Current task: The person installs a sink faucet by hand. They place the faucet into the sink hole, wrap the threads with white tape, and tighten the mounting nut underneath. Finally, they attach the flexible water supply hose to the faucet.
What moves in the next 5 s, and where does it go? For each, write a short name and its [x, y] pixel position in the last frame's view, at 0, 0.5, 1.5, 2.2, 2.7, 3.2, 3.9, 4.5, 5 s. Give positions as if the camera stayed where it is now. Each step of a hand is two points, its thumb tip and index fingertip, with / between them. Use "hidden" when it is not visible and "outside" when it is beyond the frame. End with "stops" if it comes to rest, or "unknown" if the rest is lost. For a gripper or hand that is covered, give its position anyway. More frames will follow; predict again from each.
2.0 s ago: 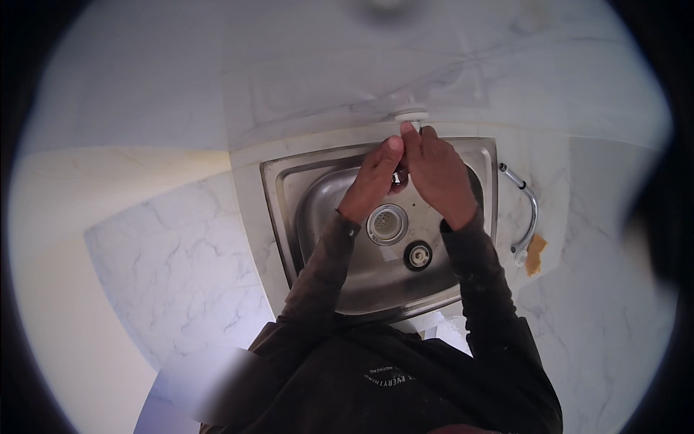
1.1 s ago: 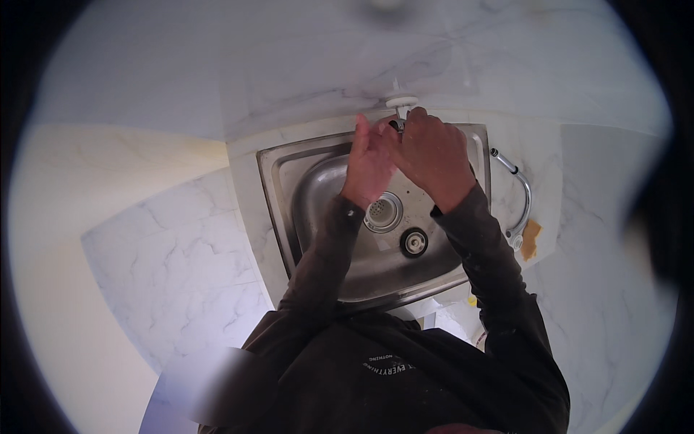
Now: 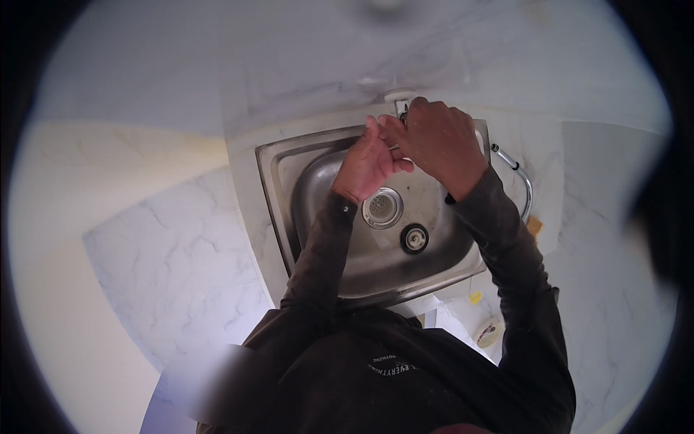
left hand: [369, 117]/[407, 125] [410, 144]/[414, 150] [383, 104]/[419, 106] [403, 112]/[415, 112] [404, 99]/[408, 111] [399, 101]/[424, 105] [411, 96]/[400, 121] [413, 101]/[404, 118] [401, 94]/[404, 117]
right hand: [391, 119]/[417, 124] [394, 120]/[420, 129] [411, 126]/[418, 122] [406, 109]/[423, 128] [405, 103]/[413, 120] [485, 126]/[476, 123] [460, 181]/[456, 178] [436, 172]/[435, 169] [431, 162]/[433, 154]

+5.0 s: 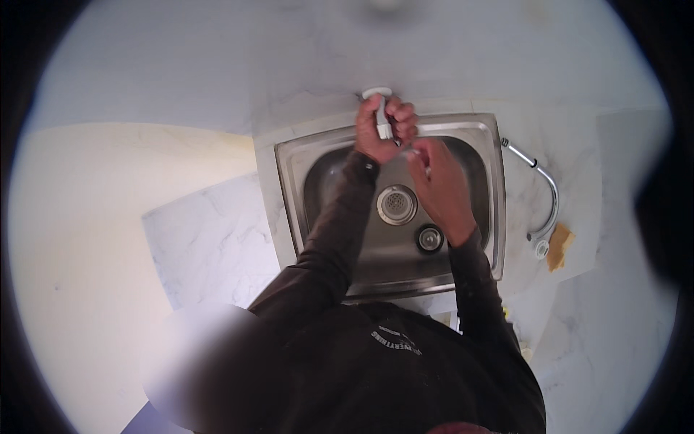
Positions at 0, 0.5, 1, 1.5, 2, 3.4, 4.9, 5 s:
chrome faucet body with white flange: [383, 117] [387, 114] [400, 113] [395, 115] [394, 120] [381, 116] [385, 123] [386, 123]
left hand: [383, 93]/[389, 114] [370, 109]/[401, 109] [367, 113]/[389, 106] [373, 128]/[391, 122] [391, 105]/[399, 115] [354, 111]/[361, 118] [376, 98]/[388, 121] [376, 99]/[391, 122]
right hand: [415, 153]/[421, 147] [383, 131]/[399, 117] [381, 96]/[408, 109] [380, 102]/[401, 102] [402, 115]/[386, 134] [419, 107]/[370, 115] [386, 105]/[385, 137] [387, 107]/[386, 138]

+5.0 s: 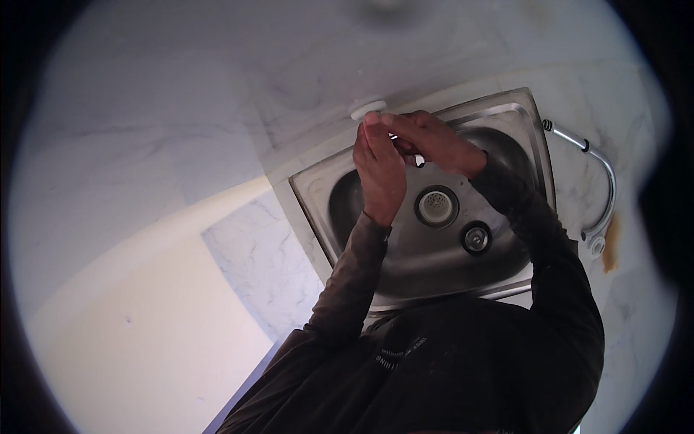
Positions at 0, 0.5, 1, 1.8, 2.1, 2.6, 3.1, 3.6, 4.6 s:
left hand: [365, 113]/[396, 130] [357, 120]/[394, 134] [384, 120]/[401, 128] [399, 116]/[371, 134] [382, 121]/[382, 133] [400, 132]/[391, 117] [389, 118]/[375, 130] [366, 120]/[400, 110] [353, 110]/[399, 104]
right hand: [384, 115]/[396, 150] [377, 126]/[408, 140] [392, 116]/[408, 127] [403, 117]/[377, 124] [384, 117]/[365, 128] [381, 136]/[400, 128] [408, 135]/[373, 146] [381, 161]/[395, 138] [384, 144]/[386, 135]

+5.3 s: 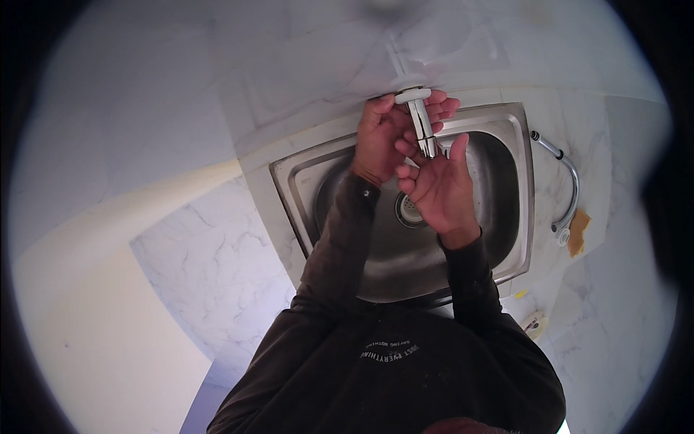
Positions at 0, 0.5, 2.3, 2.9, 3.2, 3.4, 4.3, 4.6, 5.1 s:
chrome faucet body with white flange: [420, 122] [435, 130] [452, 175] [452, 175] [444, 171] [440, 168] [420, 128] stops
left hand: [385, 88]/[436, 92] [401, 91]/[429, 99] [427, 159]/[422, 120] [440, 184]/[435, 147] [435, 180]/[427, 149] [425, 167]/[416, 133] [414, 108]/[429, 114] [405, 104]/[425, 110] [407, 102]/[427, 113]
right hand: [457, 134]/[418, 133] [424, 136]/[446, 125] [440, 189]/[458, 161] [429, 191]/[455, 161] [422, 187]/[445, 158] [422, 185]/[445, 157] [403, 136]/[429, 119] [403, 130]/[430, 113] [436, 119]/[413, 113]

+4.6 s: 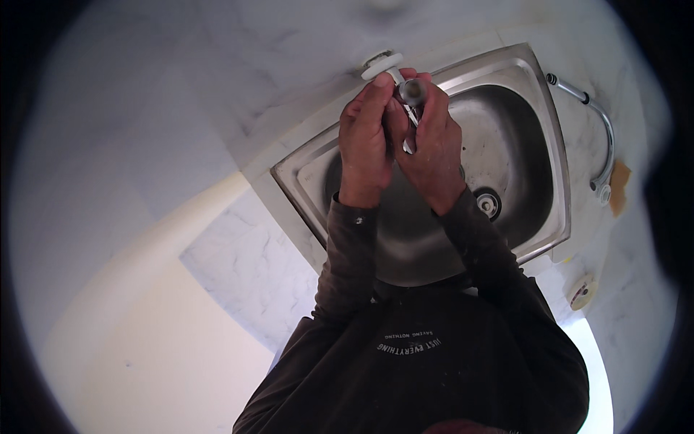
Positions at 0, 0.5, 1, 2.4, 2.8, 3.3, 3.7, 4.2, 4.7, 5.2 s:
left hand: [381, 77]/[410, 76] [380, 73]/[412, 79] [381, 70]/[406, 67] [373, 78]/[393, 73] [375, 78]/[403, 72] [379, 73]/[424, 58] [375, 86]/[406, 80] [358, 77]/[397, 107] [381, 75]/[391, 108] [430, 138]/[431, 104]
right hand: [387, 105]/[414, 78] [421, 84]/[395, 84] [418, 133]/[454, 98] [388, 108]/[414, 78] [426, 67]/[394, 92] [399, 106]/[434, 94] [402, 101]/[416, 98] [395, 96]/[423, 99] [410, 68]/[391, 105] [386, 98]/[404, 98]

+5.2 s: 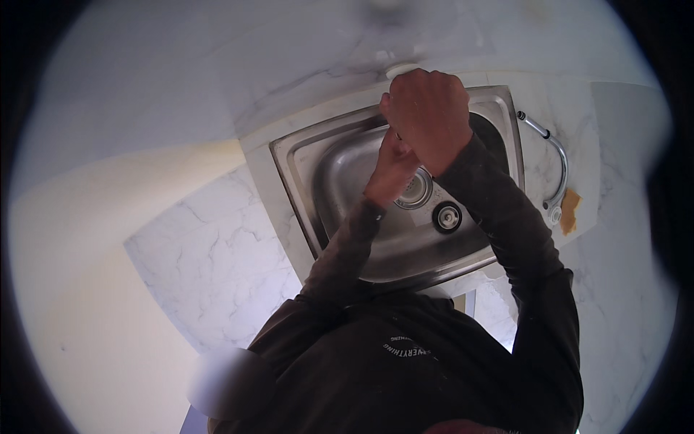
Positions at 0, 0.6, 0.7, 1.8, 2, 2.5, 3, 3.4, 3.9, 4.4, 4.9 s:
chrome faucet body with white flange: [410, 94] [411, 96] [407, 97] [418, 99] [416, 100] [408, 91] [420, 84] [425, 82] [424, 81] [423, 88] [426, 92]
left hand: [422, 140]/[425, 116] [422, 131]/[423, 120] [398, 118]/[413, 110] [416, 70]/[432, 75] [417, 70]/[426, 84] [392, 78]/[422, 80] [385, 100]/[420, 95] [380, 141]/[396, 134] [386, 103]/[412, 99] [430, 67]/[465, 78] [441, 72]/[447, 83]
right hand: [394, 102]/[408, 106] [400, 103]/[422, 111] [399, 107]/[423, 109] [497, 98]/[488, 108] [472, 141]/[462, 152] [415, 102]/[437, 88] [415, 89]/[430, 90] [414, 89]/[429, 87] [422, 90]/[442, 92] [427, 94]/[439, 101] [416, 102]/[421, 101]

